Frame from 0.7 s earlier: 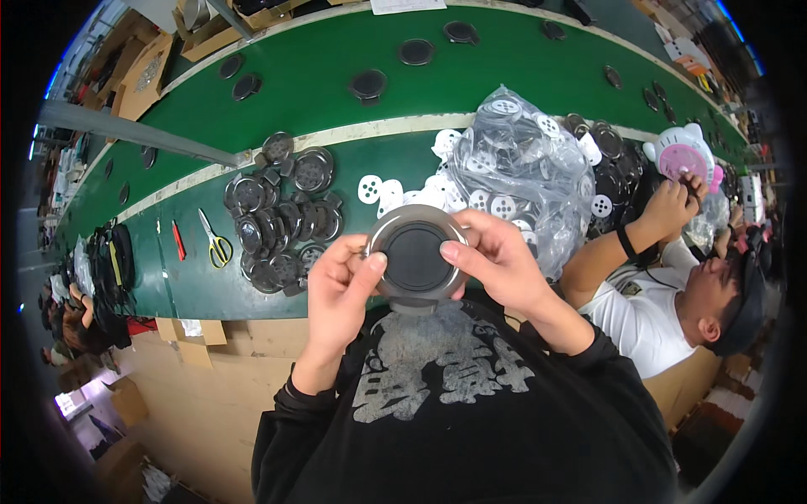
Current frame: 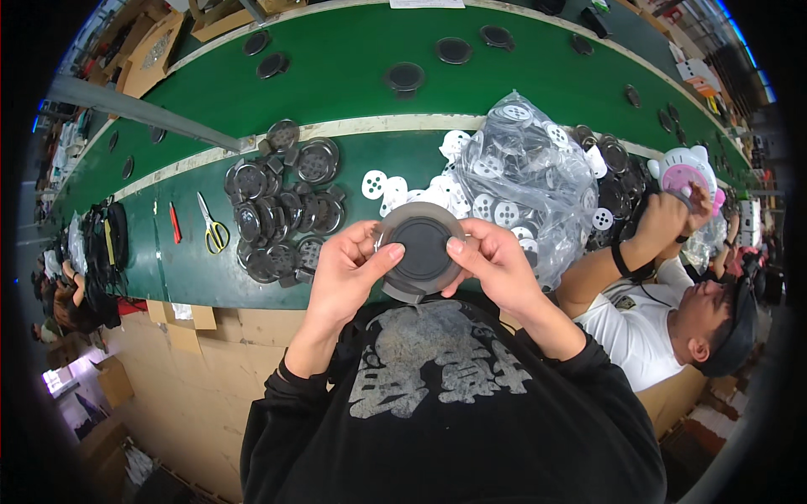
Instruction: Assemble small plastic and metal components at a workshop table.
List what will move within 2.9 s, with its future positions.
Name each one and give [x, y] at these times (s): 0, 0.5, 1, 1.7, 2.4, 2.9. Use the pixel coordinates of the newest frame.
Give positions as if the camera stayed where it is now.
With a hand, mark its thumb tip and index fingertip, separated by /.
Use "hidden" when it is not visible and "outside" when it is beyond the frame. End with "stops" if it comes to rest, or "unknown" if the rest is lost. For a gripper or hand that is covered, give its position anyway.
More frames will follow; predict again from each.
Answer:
round smoky plastic case with black center: [420, 251] [412, 247] [396, 264] [432, 35] stops
round smoky plastic case with perforated insert: [311, 256] [311, 256] [311, 256] [363, 258] [373, 262] [370, 254]
left hand: [399, 244]/[399, 230] [401, 246]/[396, 232] [397, 263]/[385, 241] [362, 258]/[351, 235] [379, 264]/[374, 239] [381, 268]/[375, 243]
right hand: [452, 240]/[438, 237] [435, 246]/[440, 253] [411, 253]/[419, 265] [450, 218]/[447, 207] [537, 260]/[563, 247] [553, 234]/[546, 229]

